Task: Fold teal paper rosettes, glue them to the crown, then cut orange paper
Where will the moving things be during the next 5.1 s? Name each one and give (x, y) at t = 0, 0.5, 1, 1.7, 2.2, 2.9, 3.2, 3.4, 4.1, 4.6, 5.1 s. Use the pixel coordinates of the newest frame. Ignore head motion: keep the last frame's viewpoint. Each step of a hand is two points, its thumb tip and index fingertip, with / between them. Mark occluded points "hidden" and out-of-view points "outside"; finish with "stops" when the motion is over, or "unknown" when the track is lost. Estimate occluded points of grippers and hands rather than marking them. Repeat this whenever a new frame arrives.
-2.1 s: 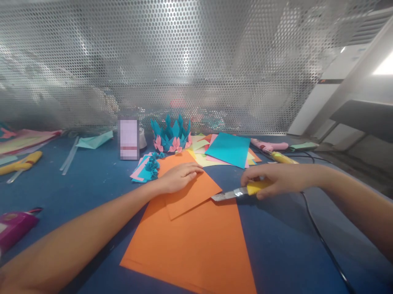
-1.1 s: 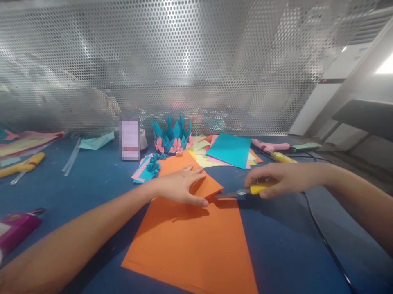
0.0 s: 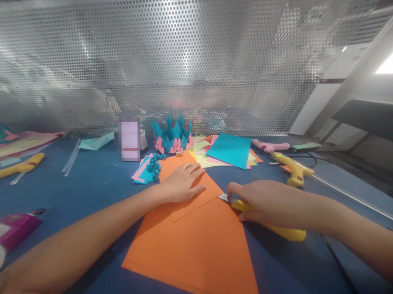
yellow utility knife: (252, 212) (255, 216) (250, 203) (250, 201) (243, 197) (239, 194) (237, 192) (237, 192) (233, 188) (225, 187) (224, 187)
folded orange paper: (198, 198) hidden hidden hidden (198, 197) (198, 198) (199, 198) (199, 197) (196, 196) (201, 190) (202, 191)
right hand: (241, 213)/(235, 202) (243, 209)/(243, 209) (250, 207)/(250, 206) (251, 206)/(251, 204) (244, 199)/(245, 200) (241, 195)/(240, 198) (241, 194)/(237, 195) (240, 192)/(237, 194) (237, 189)/(236, 193) (226, 188)/(231, 192) (227, 189)/(231, 192)

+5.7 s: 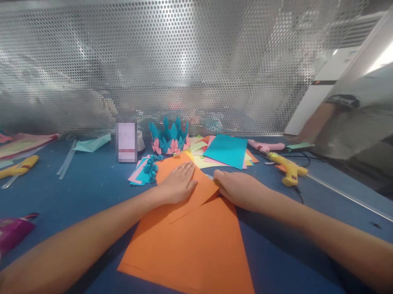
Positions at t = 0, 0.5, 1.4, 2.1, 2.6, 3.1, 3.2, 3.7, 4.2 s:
yellow utility knife: (216, 180) (213, 179) (208, 172) (201, 165) (197, 162) (196, 159) (198, 159) (207, 157) (212, 161)
folded orange paper: (199, 190) (199, 191) (200, 190) (199, 189) (199, 188) (199, 188) (199, 188) (189, 188) (178, 176)
flat orange paper sheet: (188, 243) (188, 243) (188, 243) (188, 243) (188, 243) (188, 243) (188, 243) (188, 243) (154, 218)
left hand: (198, 180)/(194, 166) (197, 180)/(194, 166) (197, 179)/(195, 166) (197, 179)/(194, 166) (197, 179)/(194, 166) (196, 179)/(194, 166) (195, 179)/(194, 166) (186, 169)/(191, 162) (216, 223)/(212, 223)
right hand: (222, 183)/(221, 185) (223, 184)/(220, 185) (220, 180)/(214, 177) (208, 170)/(208, 172) (203, 167)/(205, 168) (204, 164)/(204, 163) (205, 163)/(205, 160) (195, 170)/(201, 166) unknown

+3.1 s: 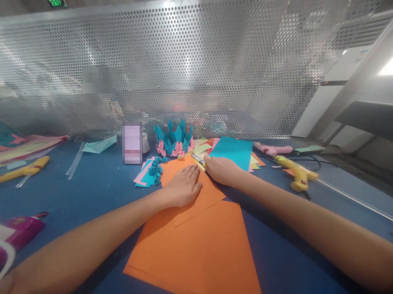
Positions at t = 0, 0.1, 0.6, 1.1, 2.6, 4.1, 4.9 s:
yellow utility knife: (202, 163) (205, 163) (216, 160) (224, 167) stops
folded orange paper: (205, 192) (204, 192) (195, 192) (185, 180) (186, 201) (201, 202) (188, 208)
flat orange paper sheet: (193, 247) (193, 247) (193, 247) (160, 221) (160, 228) (152, 195) (146, 232)
left hand: (202, 183)/(200, 169) (201, 183)/(199, 169) (192, 172)/(196, 165) (224, 229)/(220, 229) (232, 261)/(237, 239) (191, 204)/(200, 199) (177, 197)/(189, 193)
right hand: (210, 168)/(210, 166) (210, 166)/(210, 163) (201, 173)/(207, 169) unknown

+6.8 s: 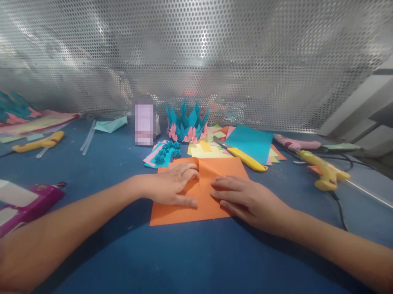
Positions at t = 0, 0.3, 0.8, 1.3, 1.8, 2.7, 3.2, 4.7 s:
left hand: (199, 208)/(199, 183) (200, 208)/(195, 180) (200, 208)/(198, 184) (194, 209)/(196, 176) (194, 211)/(195, 177) (193, 209)/(195, 176) (194, 205)/(193, 180) (201, 204)/(198, 182)
right hand: (224, 202)/(211, 198) (221, 209)/(208, 201) (218, 215)/(204, 207) (217, 216)/(203, 208) (214, 218)/(200, 209) stops

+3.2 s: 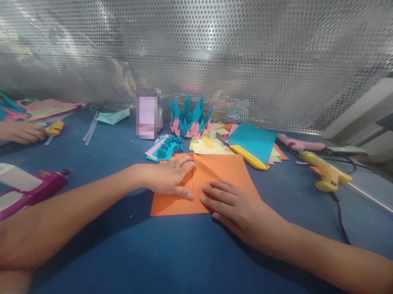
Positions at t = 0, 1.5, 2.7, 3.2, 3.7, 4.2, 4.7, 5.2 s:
folded orange paper: (199, 185) (202, 183) (228, 178) (232, 159) (235, 196) (238, 211) (231, 202) (231, 208)
left hand: (195, 197)/(195, 174) (202, 197)/(199, 176) (233, 219)/(217, 187) (231, 146)/(234, 149) (223, 164)/(228, 170) (233, 179)/(224, 166) (226, 179)/(216, 163) (215, 176)/(210, 170)
right hand: (214, 212)/(201, 203) (215, 212)/(200, 202) (241, 182)/(233, 181) (264, 170)/(242, 145) (243, 175)/(231, 181) (232, 175)/(218, 172) (220, 166)/(214, 167) (221, 170)/(213, 171)

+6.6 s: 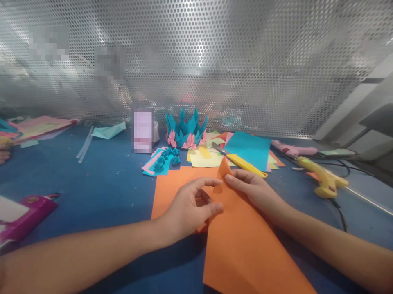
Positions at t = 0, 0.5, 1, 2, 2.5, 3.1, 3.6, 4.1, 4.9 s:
folded orange paper: (243, 239) (242, 242) (244, 247) (243, 247) (246, 249) (249, 251) (247, 243) (236, 230) (235, 233)
left hand: (224, 205)/(219, 186) (223, 209)/(222, 187) (223, 218)/(228, 187) (221, 220)/(231, 187) (222, 225)/(235, 189) (224, 227)/(237, 191) (222, 214)/(228, 179) (211, 202)/(213, 169) (209, 211)/(209, 179)
right hand: (225, 176)/(227, 183) (224, 175)/(227, 182) (227, 172)/(225, 179) (230, 171)/(229, 179) (230, 172)/(229, 177) (233, 171)/(234, 176) (230, 170)/(225, 166) (223, 188)/(211, 175) (220, 191)/(208, 184)

